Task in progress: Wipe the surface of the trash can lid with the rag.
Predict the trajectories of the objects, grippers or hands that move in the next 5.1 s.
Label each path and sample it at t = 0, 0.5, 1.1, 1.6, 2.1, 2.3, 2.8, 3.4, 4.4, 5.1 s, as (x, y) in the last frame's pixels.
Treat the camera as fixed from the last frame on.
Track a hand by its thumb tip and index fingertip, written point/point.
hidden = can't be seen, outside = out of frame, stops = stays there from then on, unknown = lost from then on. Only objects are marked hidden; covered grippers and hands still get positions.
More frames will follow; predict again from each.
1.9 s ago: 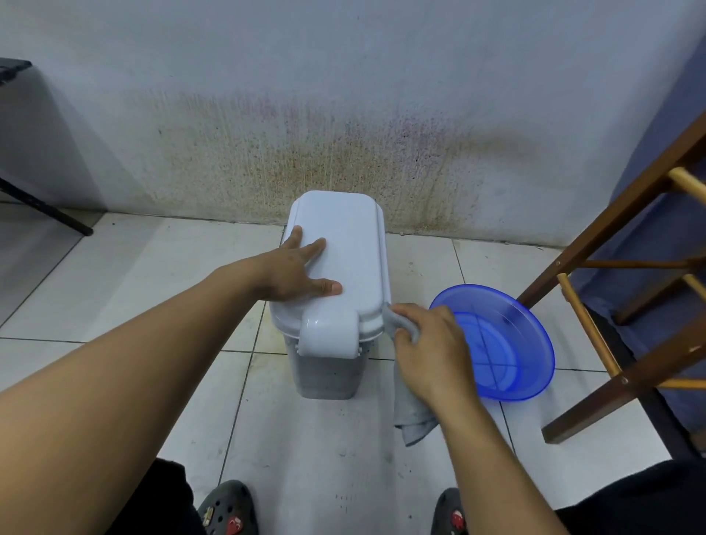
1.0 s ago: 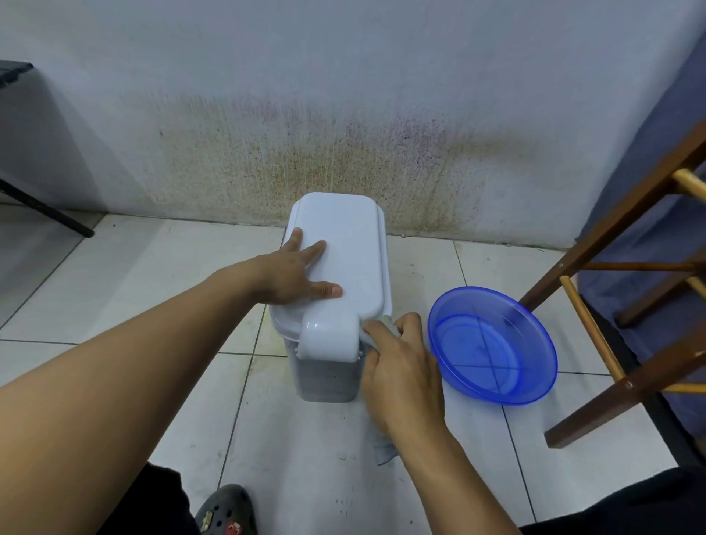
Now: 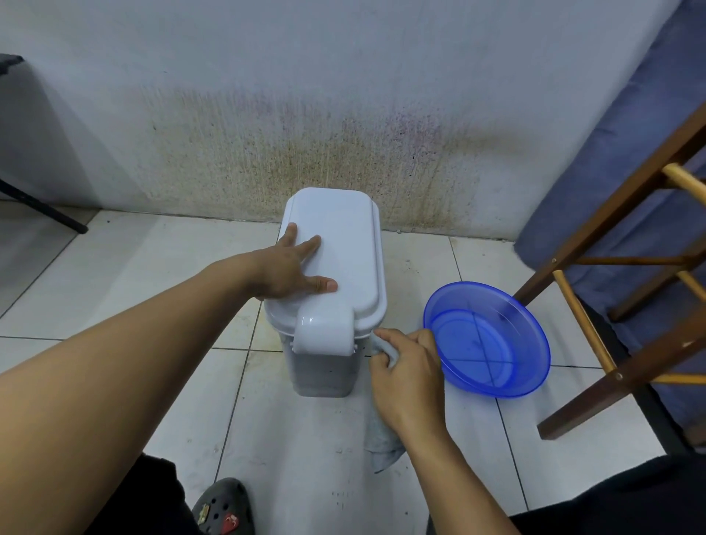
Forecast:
gray rag: (379, 414) (358, 367) (361, 329) (397, 315) (302, 332) (305, 366) (402, 355) (393, 371) (391, 391) (387, 378)
left hand: (336, 283)/(316, 232) (337, 283)/(315, 233) (337, 286)/(316, 234) (306, 260)/(315, 237) stops
right hand: (382, 350)/(371, 330) (368, 332)/(365, 300) (356, 329)/(345, 299) (395, 294)/(397, 267) (315, 339)/(286, 313) (321, 384)/(291, 352) (416, 322)/(416, 293) (399, 318)/(390, 297) (393, 345)/(371, 326) (396, 326)/(373, 301)

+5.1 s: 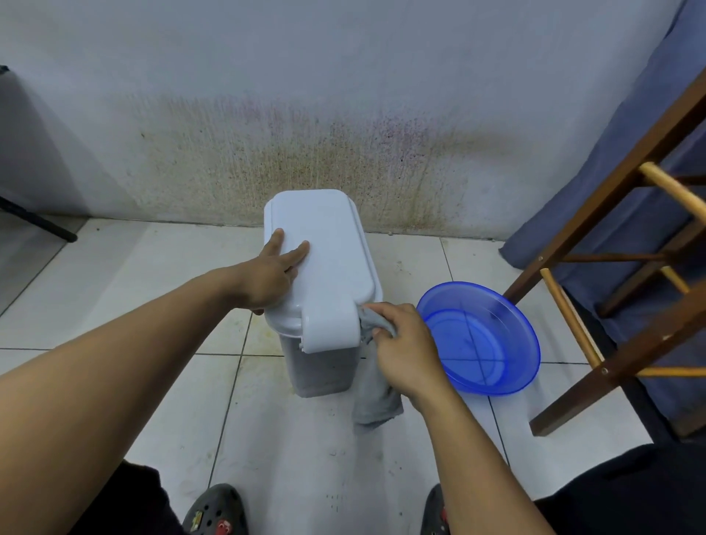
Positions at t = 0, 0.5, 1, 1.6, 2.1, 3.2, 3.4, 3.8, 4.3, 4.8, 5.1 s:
gray pedal trash can with white lid: (322, 291) (320, 296) (316, 292) (319, 308) (321, 306) stops
gray rag: (375, 378) (405, 378) (396, 380) (399, 363) (399, 355) (327, 328) (279, 329) (241, 334) (396, 329) (276, 334) (291, 337)
left hand: (294, 266)/(302, 238) (285, 275)/(305, 234) (277, 275)/(303, 239) (300, 266)/(290, 232) (297, 254)/(288, 234) (296, 255)/(285, 228) stops
right hand: (383, 327)/(360, 303) (415, 323)/(400, 311) (404, 324)/(391, 328) (407, 323)/(397, 301) (421, 312)/(416, 283) (334, 348)/(331, 319) (290, 347)/(283, 317) (258, 344)/(240, 313) (404, 315)/(423, 299) (266, 336)/(278, 318) (291, 339)/(296, 320)

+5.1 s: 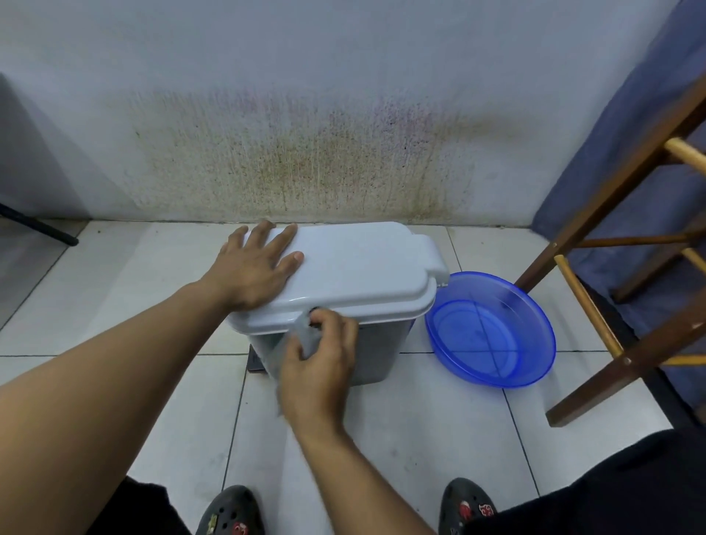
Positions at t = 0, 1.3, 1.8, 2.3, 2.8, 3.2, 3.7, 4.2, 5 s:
gray pedal trash can with white lid: (333, 302) (334, 306) (324, 317) (327, 319) (330, 305) stops
gray rag: (300, 339) (387, 360) (408, 312) (409, 363) (405, 368) (342, 374) (345, 380) (369, 375) (308, 384)
left hand: (297, 252)/(289, 223) (299, 253)/(287, 226) (288, 244)/(272, 249) (317, 251)/(310, 231) (326, 260)/(333, 234) stops
right hand: (299, 340)/(304, 321) (403, 324)/(410, 303) (413, 280)/(410, 264) (398, 314)/(398, 320) (403, 320)/(383, 289) (341, 391)/(351, 340) (348, 396)/(347, 346) (390, 366)/(408, 326) (318, 384)/(353, 351)

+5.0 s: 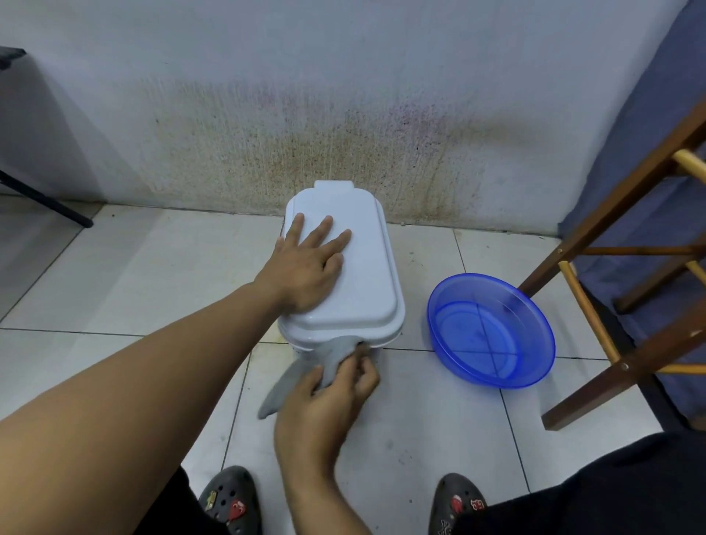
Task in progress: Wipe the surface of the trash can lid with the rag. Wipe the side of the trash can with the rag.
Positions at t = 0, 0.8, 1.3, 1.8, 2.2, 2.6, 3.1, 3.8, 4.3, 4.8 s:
gray rag: (313, 367) (366, 308) (415, 364) (397, 375) (391, 392) (405, 348) (401, 265) (389, 248) (400, 250) (390, 259)
left hand: (338, 251)/(345, 229) (320, 242)/(301, 218) (286, 237)/(270, 221) (321, 274)/(277, 290) (293, 226)/(274, 230) (266, 203)/(262, 228) (299, 190)/(282, 214) (297, 201)/(283, 215) stops
right hand: (323, 367)/(358, 339) (368, 315)/(365, 280) (426, 324)/(426, 306) (408, 338)/(401, 326) (398, 353)/(400, 336) (418, 314)/(427, 301) (401, 256)/(424, 241) (396, 245)/(403, 219) (397, 265)/(405, 237) (386, 248)/(402, 255)

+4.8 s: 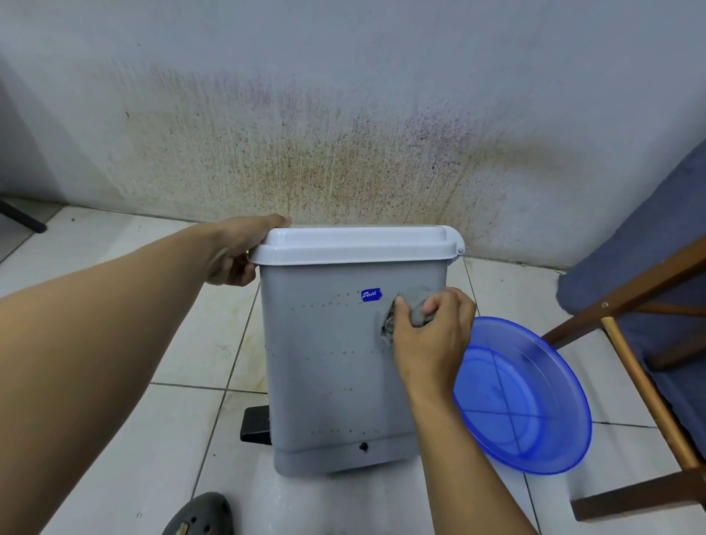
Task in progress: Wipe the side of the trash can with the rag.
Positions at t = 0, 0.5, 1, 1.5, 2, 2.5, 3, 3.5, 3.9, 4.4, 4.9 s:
gray pedal trash can with white lid: (350, 347) (348, 346) (347, 346) (336, 336) (343, 337) (344, 338) (343, 335) (350, 334) stops
gray rag: (406, 314) (404, 306) (412, 306) (414, 302) (423, 318) (404, 310) (334, 292) (303, 290) (270, 305) (274, 296) (268, 420)
left hand: (293, 224)/(276, 244) (290, 224)/(275, 241) (289, 225)/(268, 240) (277, 211)/(254, 229) (285, 221)/(258, 241) (285, 220)/(270, 238) (282, 215)/(263, 235) (290, 213)/(270, 235) (290, 211)/(271, 235) (286, 216)/(259, 234) (284, 216)/(265, 235)
right hand: (401, 300)/(422, 311) (400, 285)/(451, 276) (410, 296)/(449, 288) (404, 313)/(420, 288) (402, 329)/(439, 307) (385, 329)/(411, 295) (330, 320)/(339, 279) (307, 321)/(298, 280) (283, 349)/(260, 306) (290, 331)/(271, 300) (284, 476)/(264, 435)

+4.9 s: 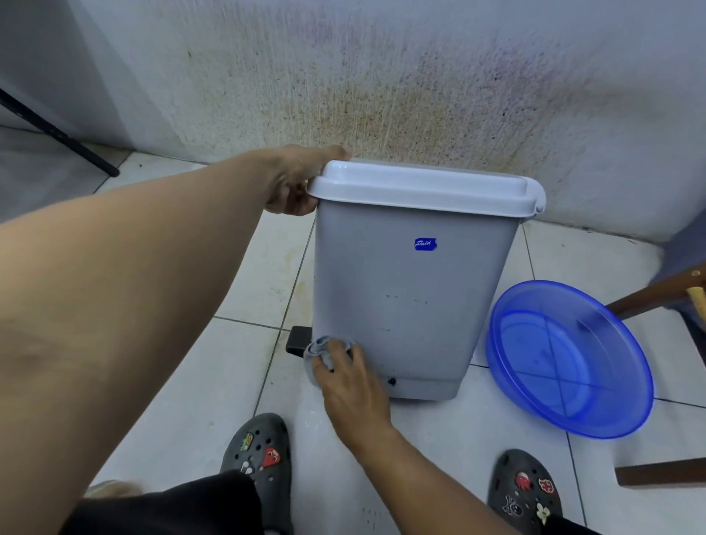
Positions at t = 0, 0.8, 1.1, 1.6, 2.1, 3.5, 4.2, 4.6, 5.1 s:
gray rag: (324, 356) (425, 389) (399, 390) (467, 363) (469, 240) (387, 342) (378, 276) (378, 347) (315, 242)
right hand: (338, 407)/(321, 369) (426, 430)/(419, 388) (409, 431)/(391, 388) (476, 400)/(461, 360) (492, 276)/(468, 223) (395, 360)/(373, 336) (386, 297)/(371, 264) (387, 368)/(368, 339) (332, 261)/(317, 248)

